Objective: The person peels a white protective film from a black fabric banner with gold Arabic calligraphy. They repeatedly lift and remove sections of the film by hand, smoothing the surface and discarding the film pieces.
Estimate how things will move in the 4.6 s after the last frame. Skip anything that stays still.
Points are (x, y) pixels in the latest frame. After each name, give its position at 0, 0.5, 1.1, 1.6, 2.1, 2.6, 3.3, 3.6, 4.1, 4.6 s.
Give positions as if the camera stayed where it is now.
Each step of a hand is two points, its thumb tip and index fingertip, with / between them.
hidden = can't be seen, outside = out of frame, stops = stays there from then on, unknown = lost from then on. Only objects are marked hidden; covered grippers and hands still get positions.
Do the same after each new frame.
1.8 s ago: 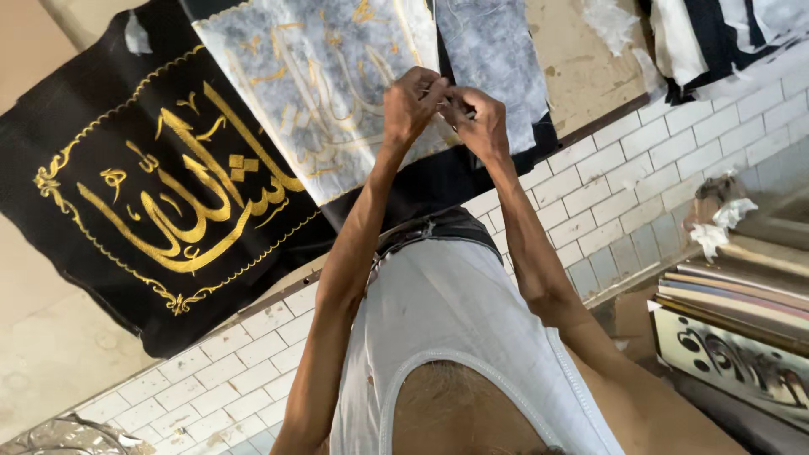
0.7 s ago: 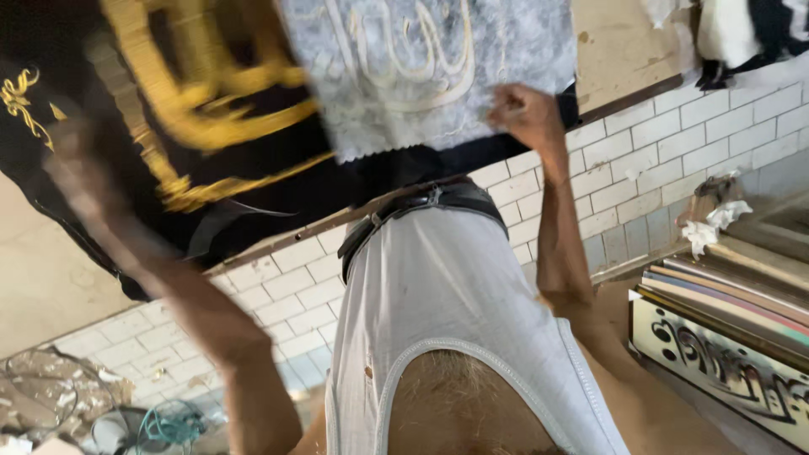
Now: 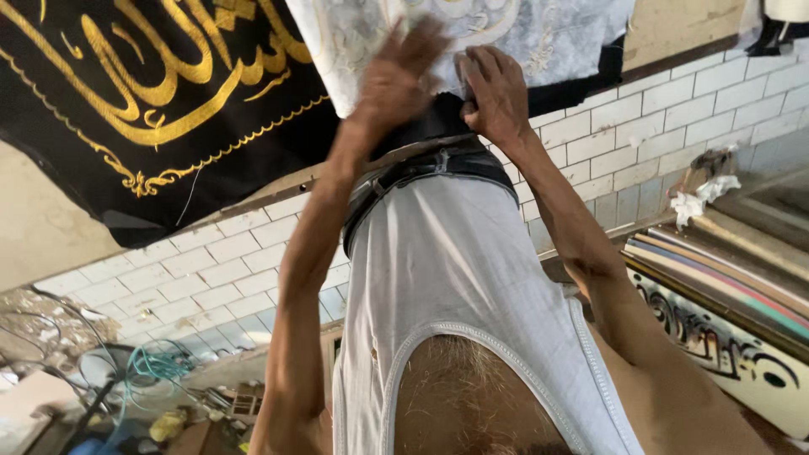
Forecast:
torn white film strip: hidden hidden hidden hidden (533, 79) (534, 56) (569, 49) (588, 9) (625, 90) hidden
left hand: (424, 77)/(425, 32) (443, 101)/(455, 49) (441, 103)/(446, 79) (440, 112)/(455, 63) (450, 115)/(465, 63) (501, 71)/(506, 55) (515, 94)/(528, 28) (515, 96)/(530, 32) (479, 29)/outside outside
right hand: (471, 102)/(463, 57) (464, 93)/(467, 84) (462, 102)/(464, 91) (461, 96)/(463, 92) (545, 65)/(561, 53) (505, 93)/(523, 73) (552, 83)/(579, 54) (606, 13)/(607, 27) (649, 63)/(657, 43) outside

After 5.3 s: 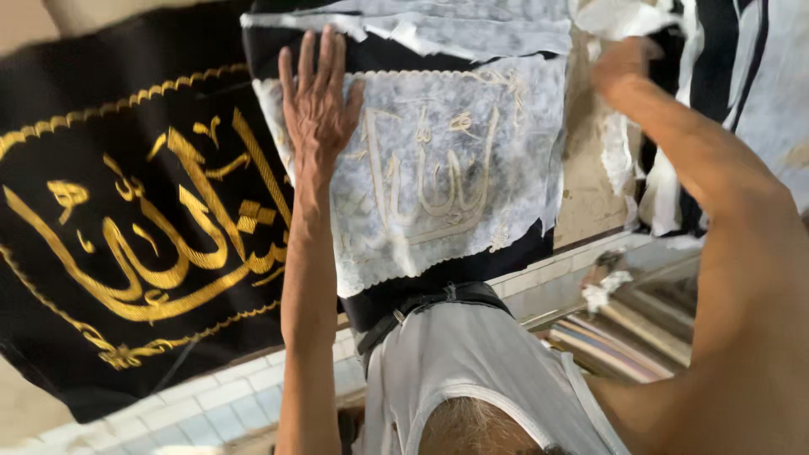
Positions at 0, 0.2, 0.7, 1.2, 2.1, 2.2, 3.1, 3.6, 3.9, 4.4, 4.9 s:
long white film strip: hidden hidden (373, 33) (614, 79) hidden hidden hidden hidden hidden hidden hidden
left hand: (361, 81)/(338, 36) (357, 83)/(331, 38) (370, 76)/(350, 22) (365, 84)/(345, 26) (270, 31)/outside (274, 32)/(259, 4) (275, 31)/(264, 7) (277, 29)/(257, 2) (279, 31)/(254, 1) (270, 31)/(257, 5) (303, 36)/(298, 17)
right hand: (611, 81)/(610, 76) (634, 101)/(632, 93) (381, 29)/(384, 9) (710, 65)/(711, 57) (421, 112)/(421, 85) (351, 40)/(345, 8) (307, 29)/(293, 17) (301, 25)/(292, 18) (294, 29)/(292, 21) (384, 32)/(391, 27) (378, 28)/(367, 6)

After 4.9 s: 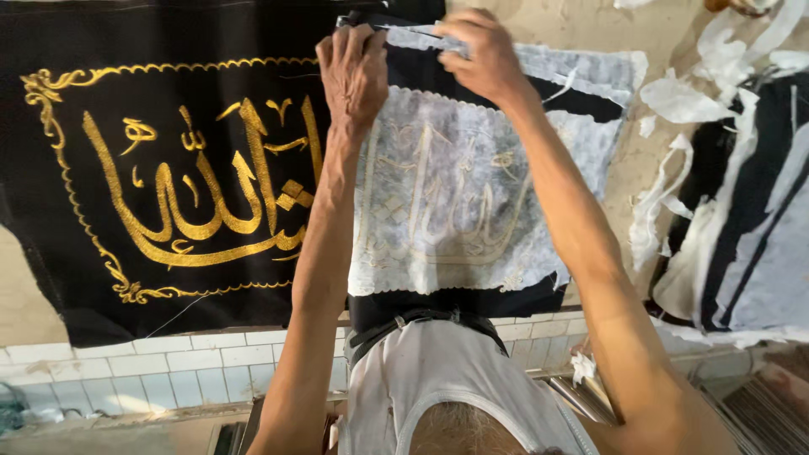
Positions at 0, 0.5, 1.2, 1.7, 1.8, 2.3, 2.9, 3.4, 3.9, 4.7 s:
left hand: (381, 48)/(382, 30) (386, 52)/(388, 30) (383, 41)/(378, 37) (378, 37)/(377, 33) (388, 39)/(388, 33) (413, 61)/(411, 36) (415, 61)/(411, 37) (415, 59)/(411, 33) (397, 53)/(399, 35) (455, 110)/(439, 46)
right hand: (450, 58)/(445, 36) (412, 31)/(411, 38) (408, 49)/(411, 53) (614, 154)/(617, 153) (574, 140)/(577, 127) (436, 48)/(427, 36) (431, 50)/(427, 40) (445, 52)/(446, 47) (514, 140)/(520, 139) unknown

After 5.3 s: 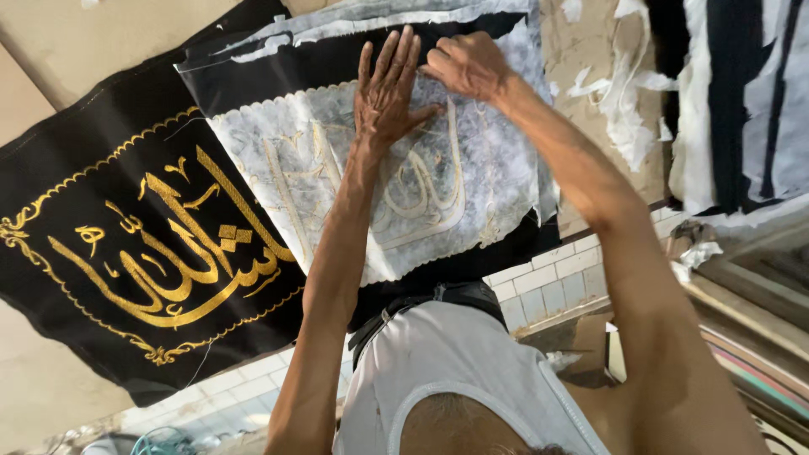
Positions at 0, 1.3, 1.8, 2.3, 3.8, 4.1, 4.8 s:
torn white film strip: hidden (490, 93) (523, 212) (705, 265) hidden hidden hidden
right hand: (422, 73)/(445, 67) (467, 105)/(492, 91) (509, 244)/(518, 240) (547, 257)/(554, 246) unknown

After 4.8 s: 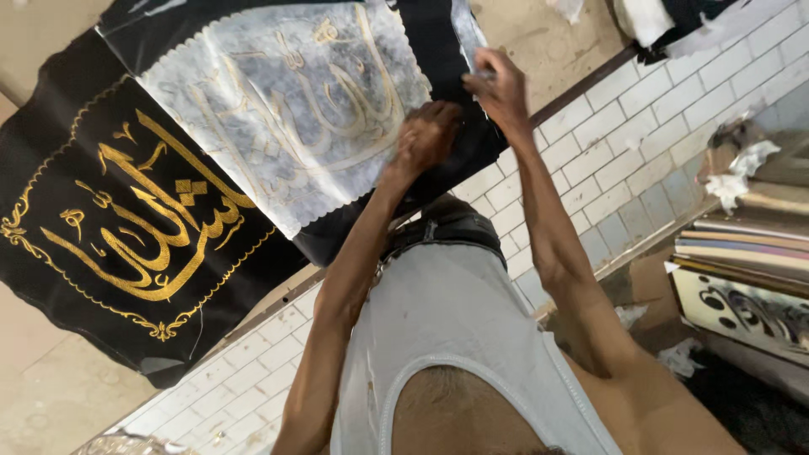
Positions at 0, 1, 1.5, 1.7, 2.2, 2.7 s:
black banner with gold calligraphy: (297, 107) (295, 114) (158, 191) (159, 205) (160, 243) (160, 243)
left hand: (455, 125)/(457, 112) (430, 116)/(385, 72) (139, 238)/(140, 226) unknown
right hand: (467, 72)/(478, 54) (419, 78)/(415, 76) (335, 87)/(317, 44) (390, 102)/(382, 63) (381, 172)/(360, 142) (278, 26)/(239, 15)

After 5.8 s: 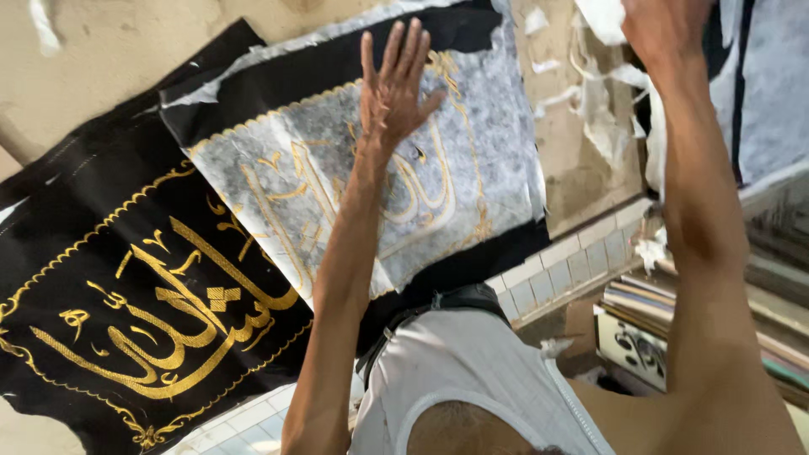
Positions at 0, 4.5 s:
left hand: (443, 95)/(424, 32) (470, 88)/(479, 70)
right hand: (626, 35)/(646, 32) (548, 224)/(549, 213)

